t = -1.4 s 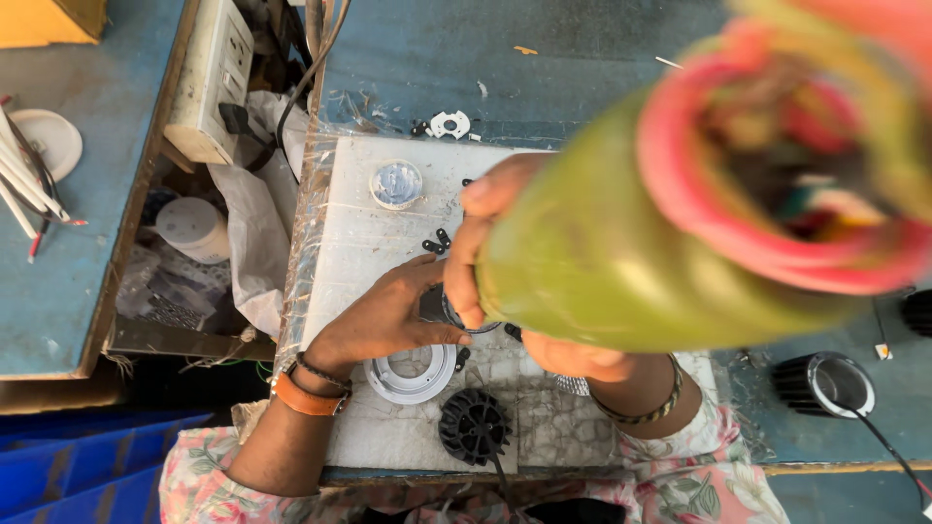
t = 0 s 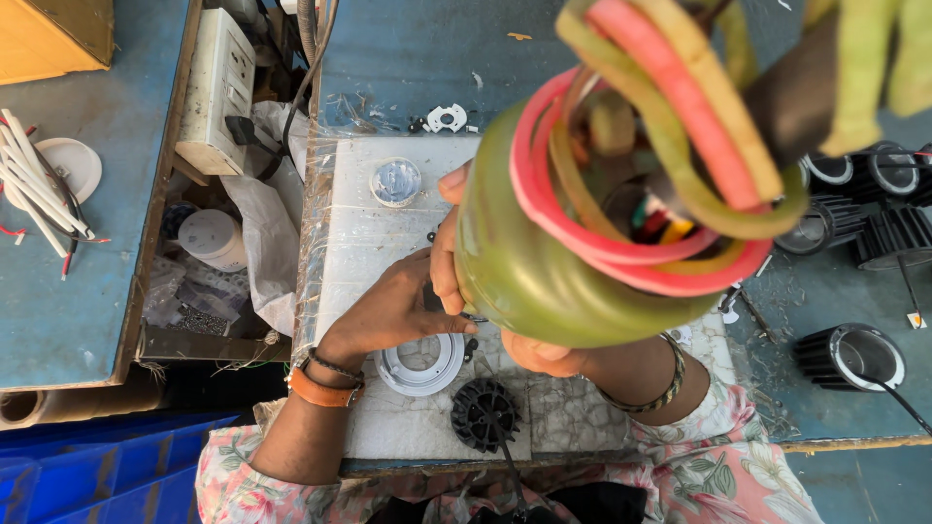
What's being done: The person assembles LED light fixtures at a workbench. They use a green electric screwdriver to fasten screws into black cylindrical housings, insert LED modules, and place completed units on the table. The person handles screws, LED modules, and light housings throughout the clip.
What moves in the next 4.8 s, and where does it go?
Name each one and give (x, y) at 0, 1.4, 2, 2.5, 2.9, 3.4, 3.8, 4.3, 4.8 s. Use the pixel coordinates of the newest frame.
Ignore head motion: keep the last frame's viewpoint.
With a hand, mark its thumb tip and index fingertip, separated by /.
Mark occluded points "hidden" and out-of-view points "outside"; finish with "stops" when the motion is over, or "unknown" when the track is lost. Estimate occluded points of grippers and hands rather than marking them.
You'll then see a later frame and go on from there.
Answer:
green electric screwdriver: (597, 226) (741, 240) outside outside hidden outside outside outside outside
black cylindrical light housing: (454, 306) (470, 303) (493, 323) (493, 323) (493, 323) (493, 323) (493, 323) (493, 323) (482, 325)
left hand: (474, 335)/(474, 269) (475, 340)/(476, 261) (529, 335)/(531, 307) (493, 287)/(505, 282) (439, 295)/(431, 291) (424, 303)/(418, 287) (432, 317)/(419, 285) (441, 300)/(427, 280) (502, 302)/(500, 292)
right hand: (569, 327)/(452, 206) (630, 348)/(512, 166) outside/(828, 130) outside/(861, 65) outside/(799, 65) (898, 191)/(760, 78) (839, 181)/(731, 73) (873, 160)/(756, 83) outside/(782, 41)

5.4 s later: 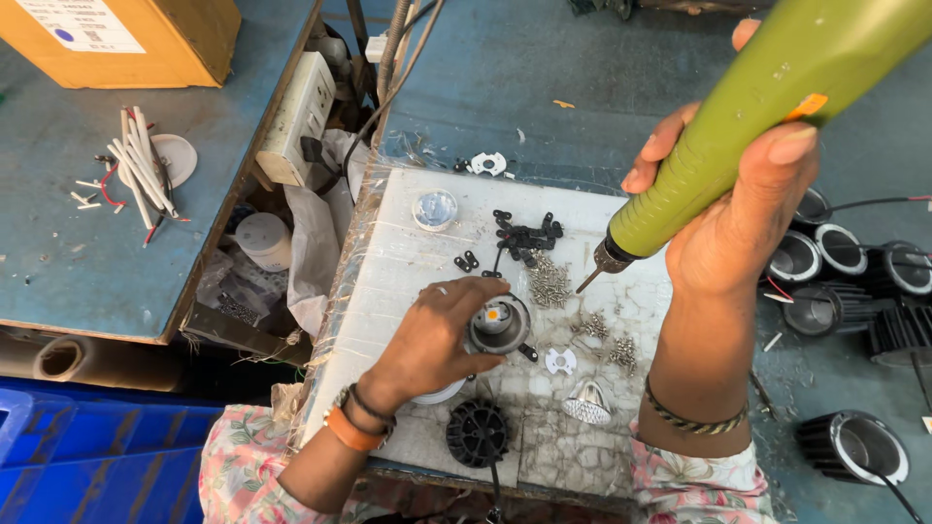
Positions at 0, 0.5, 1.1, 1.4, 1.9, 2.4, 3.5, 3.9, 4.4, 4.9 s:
green electric screwdriver: (743, 124) (804, 37) (744, 48) stops
black cylindrical light housing: (497, 323) (410, 330) (382, 399) (408, 408) (426, 415) (435, 411) (446, 417) (450, 419) (457, 423) (462, 420)
left hand: (494, 366)/(503, 288) (422, 380)/(374, 289) (354, 445)/(382, 328) (374, 448)/(411, 333) (390, 448)/(432, 343) (398, 446)/(441, 344) (408, 448)/(453, 351) (420, 450)/(455, 353) (422, 453)/(464, 354) (425, 445)/(469, 353)
right hand: (806, 159)/(737, 66) (748, 149)/(775, 73) (454, 437)/(441, 357) (473, 427)/(484, 417) (475, 426)/(489, 419) (485, 420)/(494, 414) (480, 454)/(495, 451) (481, 444)/(503, 431) (502, 450)/(513, 432) (500, 439)/(512, 426)

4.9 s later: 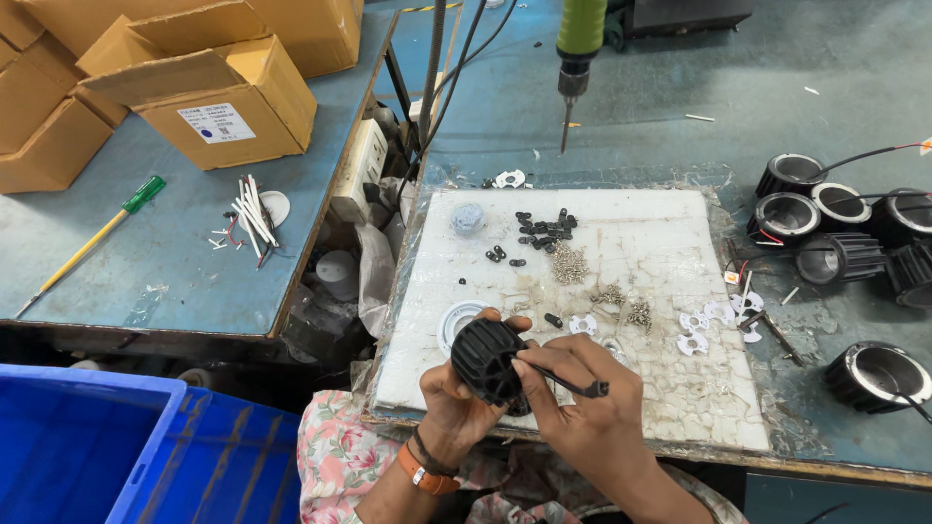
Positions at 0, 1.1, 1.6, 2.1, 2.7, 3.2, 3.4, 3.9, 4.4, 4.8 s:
black cylindrical light housing: (491, 361) (619, 352) (560, 315) (564, 312) (582, 337) (586, 345) (598, 345) (689, 352) (707, 362) (731, 361)
square LED chip with wire: hidden (610, 346) hidden hidden hidden hidden hidden (662, 397) (676, 415) (665, 420)
left hand: (464, 389)/(496, 313) (615, 402)/(589, 330) unknown
right hand: (518, 363)/(526, 349) (636, 337)/(601, 325) (591, 316)/(588, 312) (603, 312)/(584, 308) (660, 317)/(596, 310) (674, 323)/(603, 317) (691, 321)/(615, 315) (760, 312)/(689, 309) (763, 311)/(700, 317) (791, 320)/(730, 316)

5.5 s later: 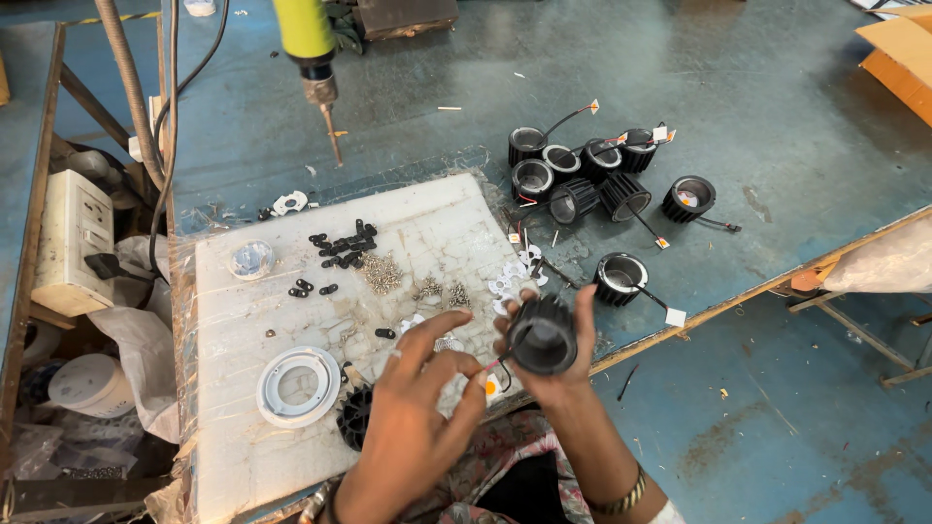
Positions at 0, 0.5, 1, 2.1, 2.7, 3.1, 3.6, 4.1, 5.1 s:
black cylindrical light housing: (542, 335) (499, 390) (492, 358) (486, 366) stops
square LED chip with wire: (491, 386) (474, 333) (461, 320) (463, 324) (465, 324) (451, 330) (456, 335) (450, 340) (472, 327)
left hand: (476, 382)/(468, 375) (463, 322)/(477, 322) (445, 319)/(460, 315) (442, 315)/(449, 320) (426, 324)/(439, 308) (458, 336)/(452, 311) (473, 333)/(464, 314) (463, 338)/(459, 326) (469, 356)/(461, 307)
right hand: (593, 289)/(526, 301) (527, 363)/(469, 379) (530, 333)/(488, 327) (475, 326)/(473, 312) (473, 324)/(471, 317) (472, 326)/(475, 314) (473, 327)/(481, 323) (470, 336)/(477, 331) (481, 337)/(481, 323)

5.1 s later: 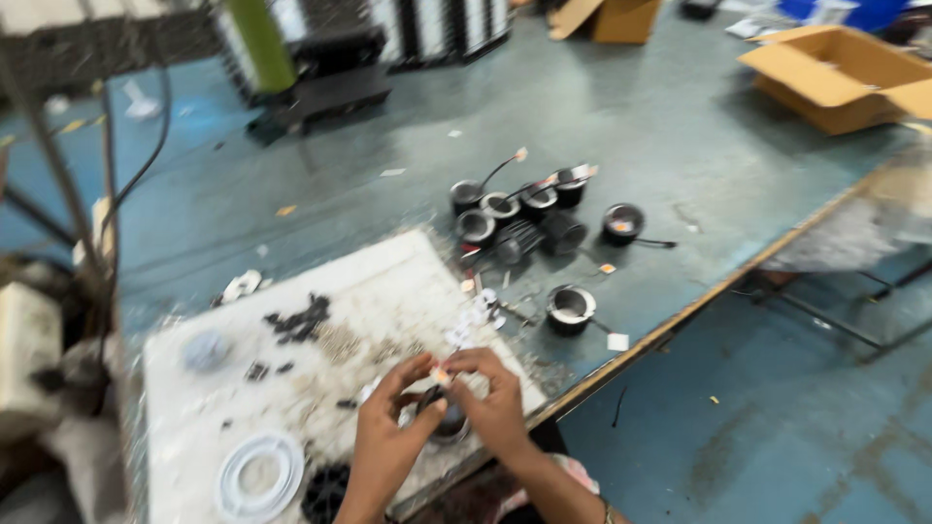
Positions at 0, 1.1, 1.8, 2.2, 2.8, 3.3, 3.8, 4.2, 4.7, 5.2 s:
square LED chip with wire: (440, 376) (486, 341) (487, 350) (480, 356) (484, 346) (494, 368) (463, 383) (447, 370) (453, 397) (456, 401)
left hand: (439, 405)/(426, 358) (445, 383)/(445, 366) (452, 373)/(450, 372) (450, 374)/(448, 374) (452, 375)/(450, 376) (454, 387)/(453, 378) (428, 401)/(425, 394) (418, 394)/(417, 393) (428, 402)/(427, 382) (431, 404)/(432, 390)
right hand: (450, 384)/(448, 370) (470, 351)/(463, 351) (468, 369)/(463, 360) (463, 372)/(455, 362) (466, 367)/(458, 359) (465, 380)/(459, 376) (444, 389)/(438, 380) (436, 379)/(428, 377) (433, 397)/(432, 382) (437, 405)/(437, 396)

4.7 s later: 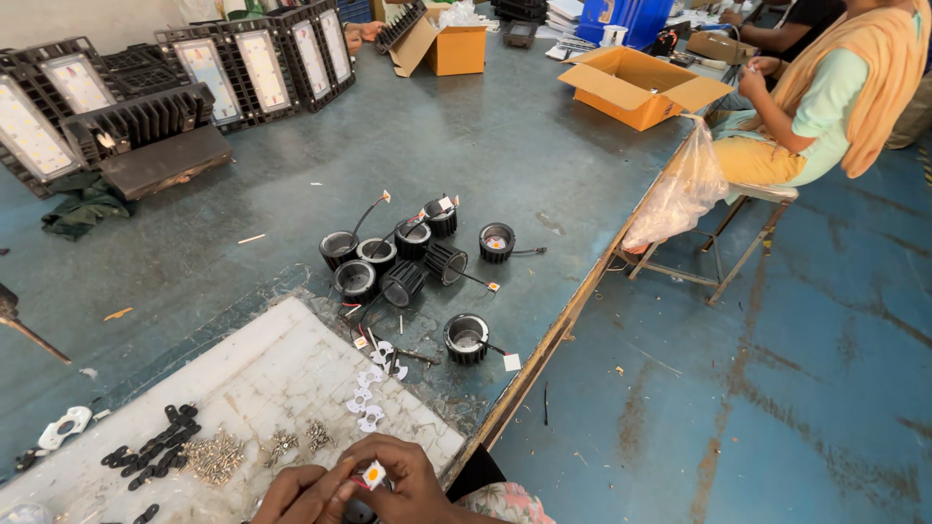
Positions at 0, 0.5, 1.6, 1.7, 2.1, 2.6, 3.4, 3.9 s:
square LED chip with wire: (374, 475) (376, 481) (358, 464) (372, 471) (367, 462) (379, 475) (389, 457) (385, 445)
left hand: (350, 487)/(344, 466) (350, 493)/(348, 478) (349, 476)/(343, 470) (357, 485)/(347, 467) (351, 481)/(344, 474) (365, 491)/(352, 471) (368, 475)/(362, 466) (364, 470)/(370, 455)
right hand: (349, 486)/(346, 469) (353, 497)/(352, 485) (350, 491)/(361, 481) (354, 486)/(359, 478) (353, 493)/(355, 477) (360, 484)/(363, 478) (372, 474)/(370, 472) (377, 467)/(373, 457)

